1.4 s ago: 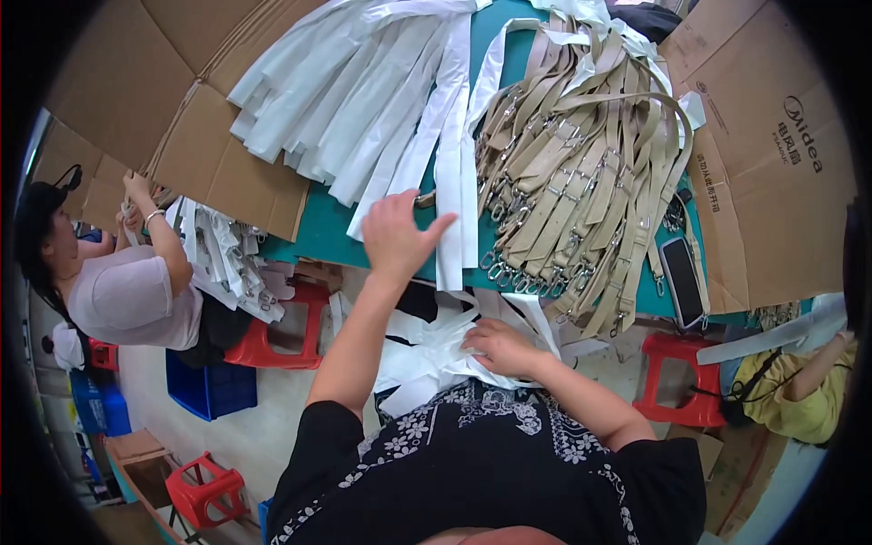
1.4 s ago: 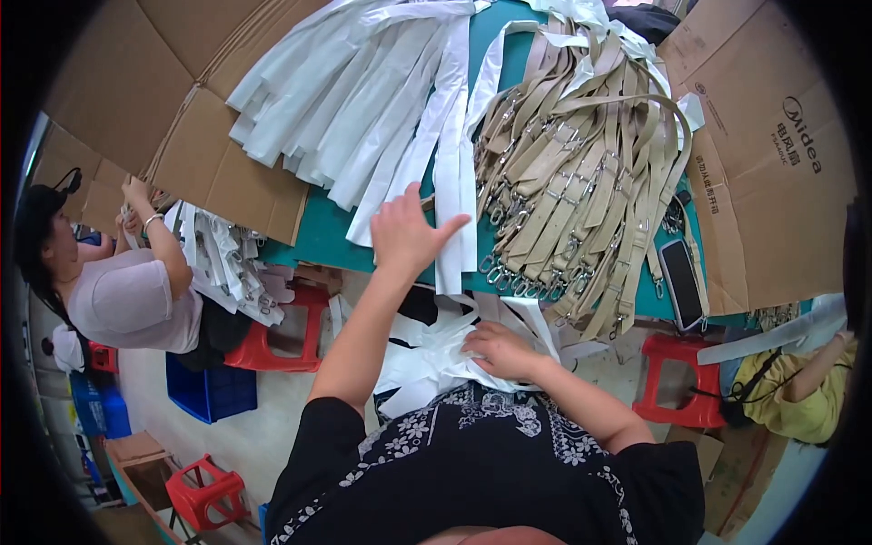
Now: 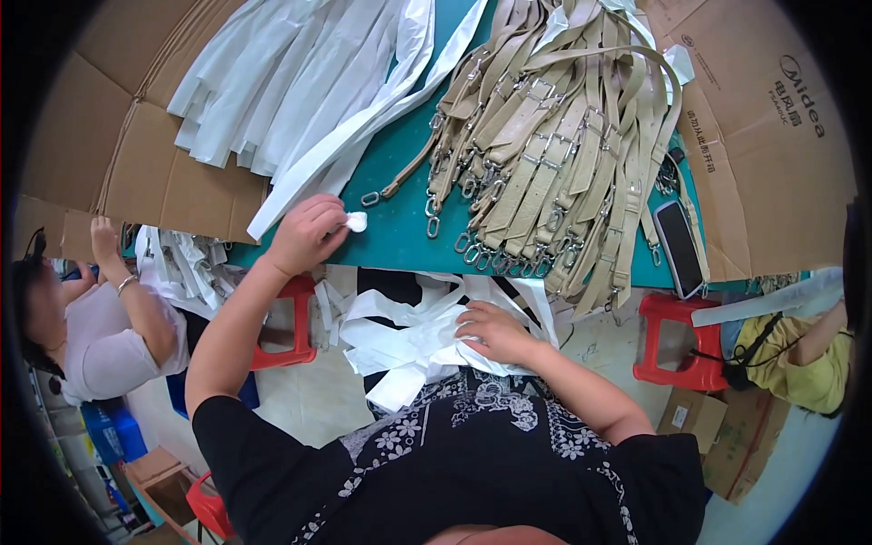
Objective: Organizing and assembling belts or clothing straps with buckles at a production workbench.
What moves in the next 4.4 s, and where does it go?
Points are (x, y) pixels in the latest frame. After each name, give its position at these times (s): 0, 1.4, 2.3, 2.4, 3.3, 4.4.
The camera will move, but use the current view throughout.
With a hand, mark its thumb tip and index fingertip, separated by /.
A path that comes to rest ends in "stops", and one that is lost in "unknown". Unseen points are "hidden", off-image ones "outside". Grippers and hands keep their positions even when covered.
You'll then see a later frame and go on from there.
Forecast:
long white plastic sleeve: hidden hidden (497, 306) (492, 308) (507, 323) (478, 167)
beige strap with metal clasps: hidden (631, 211) (638, 219) (635, 219) (612, 229) (640, 87)
left hand: (340, 230)/(345, 220) (529, 233)/(533, 219) (498, 299)/(477, 305) (491, 301)/(481, 297) (509, 296)/(513, 291) outside/(601, 56)
right hand: (468, 345)/(462, 337) (632, 222)/(642, 237) (645, 208)/(629, 214) (631, 234)/(611, 231) (568, 288)/(563, 287) (620, 74)/(551, 57)

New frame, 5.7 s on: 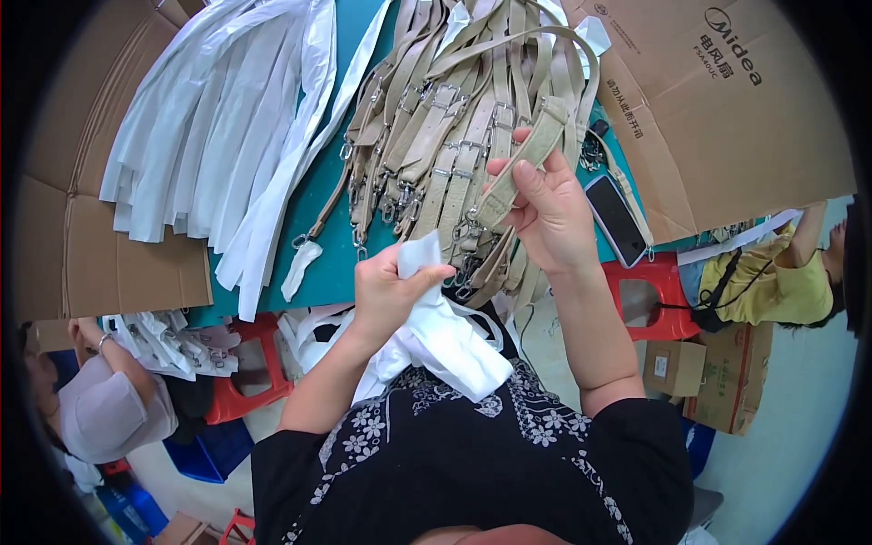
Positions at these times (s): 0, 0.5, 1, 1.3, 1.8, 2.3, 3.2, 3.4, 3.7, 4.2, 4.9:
long white plastic sleeve: (456, 341) (468, 341) (472, 345) (474, 349) (470, 347) (471, 340) (408, 266) (425, 228) (365, 242) (340, 356) (331, 346)
beige strap with metal clasps: (538, 143) (528, 158) (517, 169) (510, 169) (510, 178) (517, 178) (508, 144) (563, 104) (615, 112) (485, 209) (433, 100)
left hand: (448, 270)/(433, 268) (437, 291)/(438, 284) (456, 303)/(449, 292) (458, 311)/(452, 303) (458, 287)/(461, 276) (443, 256)/(434, 262) (430, 280)/(430, 240) (380, 407)/(425, 378) (251, 437)/(252, 427) (378, 291)/(371, 259) (331, 272)/(338, 276)
right hand: (523, 163)/(512, 132) (525, 171)/(504, 144) (505, 193)/(479, 173) (488, 199)/(469, 177) (470, 245)/(461, 216) (470, 252)/(461, 227) (492, 159)/(476, 166) (611, 23)/(601, 20) (693, 56)/(685, 45) (413, 278)/(404, 267) outside

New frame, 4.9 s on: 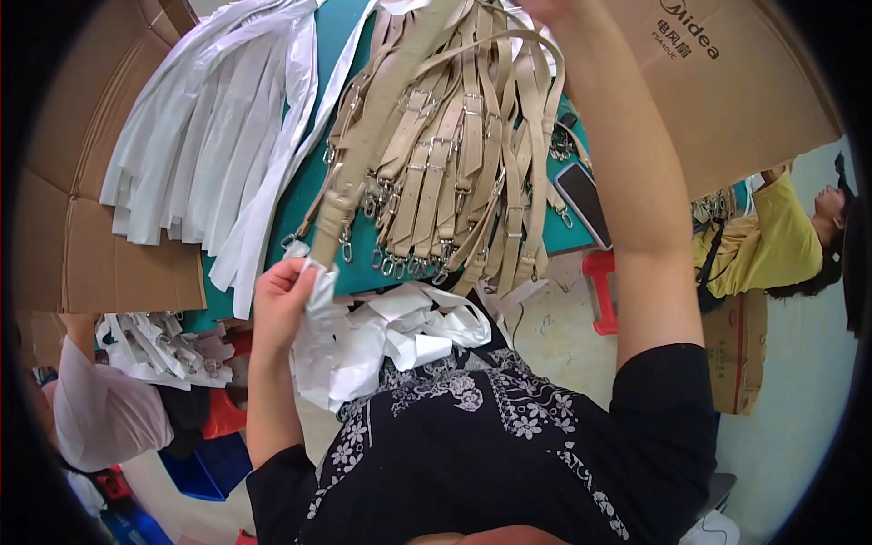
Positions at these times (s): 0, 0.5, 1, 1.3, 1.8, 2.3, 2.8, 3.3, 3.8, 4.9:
long white plastic sleeve: (316, 341) (333, 358) (339, 356) (340, 365) (341, 357) (328, 348) (309, 345) (293, 333) (297, 327) (306, 325)
beige strap with metal clasps: (381, 102) (375, 118) (395, 135) (379, 166) (369, 180) (376, 172) (356, 178) (323, 194) (315, 234) (323, 256)
left hand: (311, 270)/(318, 274) (332, 294)/(340, 297) (346, 293)/(355, 298) (328, 311)/(328, 307) (323, 305)/(326, 303) (330, 293)/(333, 292) (301, 299)/(303, 297) (271, 278)/(273, 275) (278, 287)/(281, 285) (292, 290)/(294, 290)
right hand: outside outside (407, 254)/(410, 275) (353, 249)/(355, 256) (345, 292)/(343, 281) (348, 254)/(347, 267) (328, 240)/(326, 235) (281, 272)/(276, 260) (321, 178)/(295, 185) (327, 213)/(303, 211)

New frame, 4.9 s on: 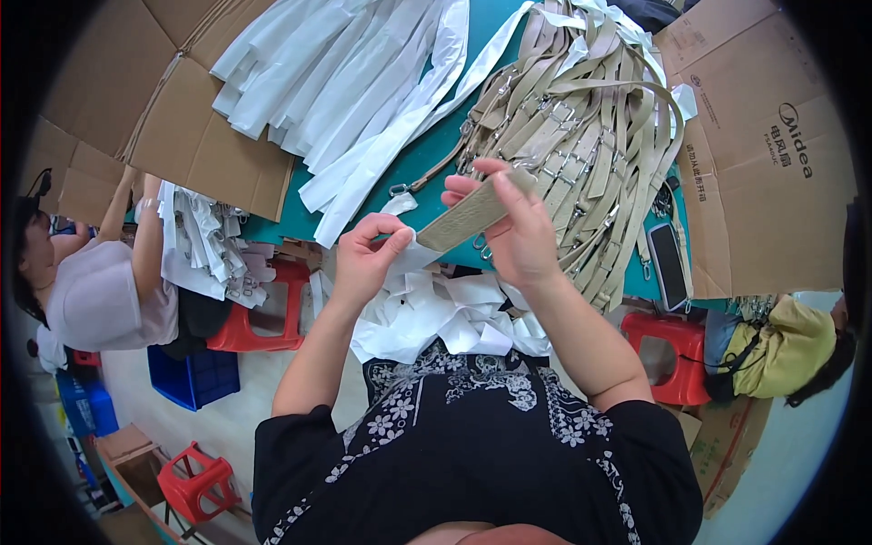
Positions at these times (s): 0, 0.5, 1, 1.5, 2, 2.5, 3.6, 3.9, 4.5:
long white plastic sleeve: (402, 272) (406, 266) (497, 346) (484, 362) (437, 349) stops
beige strap with metal clasps: (470, 215) (436, 239) hidden hidden hidden hidden hidden hidden hidden
long white plastic sleeve: hidden hidden hidden hidden (430, 303) (506, 259) (444, 279) (418, 280) (421, 277)
beige strap with metal clasps: hidden hidden hidden hidden hidden hidden hidden (510, 132) (539, 156)
left hand: (405, 233)/(406, 234) (413, 226)/(411, 217) (346, 351)/(329, 341) (431, 280)/(439, 267) (432, 289)/(443, 281) (482, 289)/(488, 214) (444, 235)/(445, 243) (428, 249)/(425, 252) (430, 259)/(422, 259)
right hand: (497, 178)/(467, 165) (444, 222)/(421, 203) (673, 305)/(663, 296) (632, 344)/(622, 344) (578, 363)/(581, 367) (522, 240)/(512, 235) (481, 246)/(481, 242) (480, 177)/(472, 169) (518, 198)/(517, 187)

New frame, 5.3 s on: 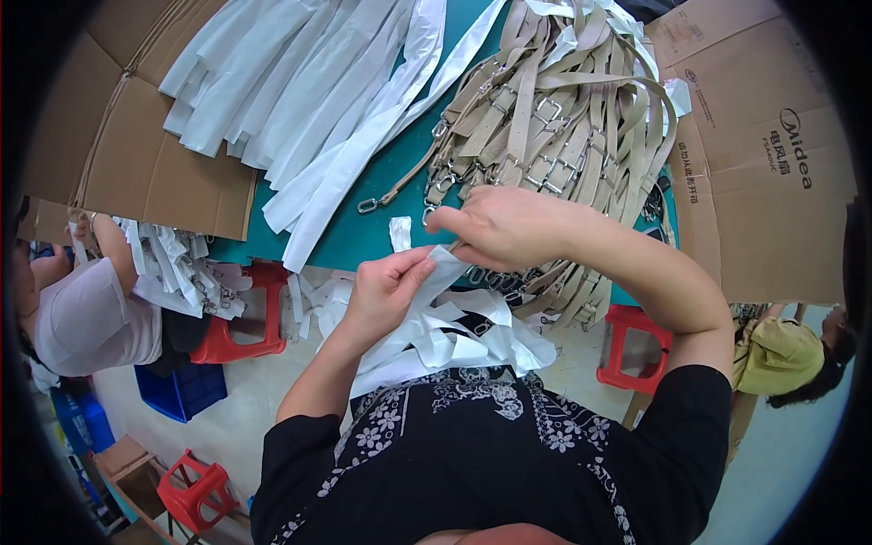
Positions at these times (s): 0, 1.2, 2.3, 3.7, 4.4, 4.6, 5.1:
long white plastic sleeve: (422, 289) (400, 304) (413, 292) (310, 323) (350, 325) (347, 320) (338, 321)
beige strap with metal clasps: (518, 150) (524, 135) (511, 158) (484, 188) (457, 180) (404, 239) (404, 266)
left hand: (432, 266)/(434, 251) (413, 271)/(421, 254) (414, 265)/(418, 253) (349, 255)/(355, 255) (346, 274)/(346, 278) (341, 273)/(341, 276) (325, 270)/(329, 275)
right hand: (467, 255)/(441, 229) (479, 249)/(480, 236) (449, 271)/(451, 253) (466, 241)/(480, 234) (413, 234)/(410, 215) (430, 221)/(444, 199) (449, 261)/(464, 246)

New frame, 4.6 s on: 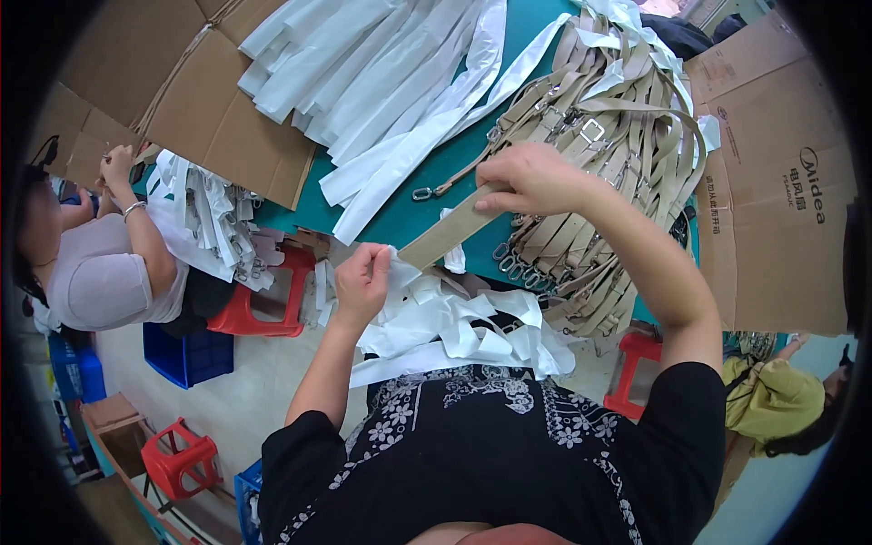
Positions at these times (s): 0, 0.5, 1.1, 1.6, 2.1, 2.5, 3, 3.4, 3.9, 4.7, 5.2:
small crumpled white wrapper: (452, 248) (452, 248) (452, 248) (452, 248) (452, 248) (452, 248) (452, 248) (452, 248) (452, 248) (451, 238) (447, 215)
long white plastic sleeve: (391, 293) (382, 291) (407, 301) (501, 382) (480, 375) (480, 362) stops
beige strap with metal clasps: (456, 225) (454, 248) hidden hidden hidden hidden hidden hidden hidden hidden hidden
long white plastic sleeve: hidden hidden hidden hidden (496, 319) (470, 307) (468, 298) (482, 324) (501, 305) (485, 276) (461, 260)
left hand: (388, 251)/(386, 255) (374, 245)/(375, 251) (412, 265)/(407, 248) (374, 367)/(359, 367) (477, 327)/(473, 311) (457, 303)/(460, 294) (413, 263)/(421, 260) (414, 303)/(414, 262) (493, 306)/(492, 302) (443, 223)/(427, 217) (480, 247)/(476, 253)
right hand: (484, 211)/(497, 194) (499, 247)/(510, 239) (404, 305)/(431, 273) (639, 391)/(641, 389) (551, 375)/(551, 365) (484, 367)/(484, 333) (536, 339)/(539, 332) (540, 326)/(547, 322) (568, 217)/(568, 210) (525, 263)/(530, 258) (505, 201)/(511, 199)

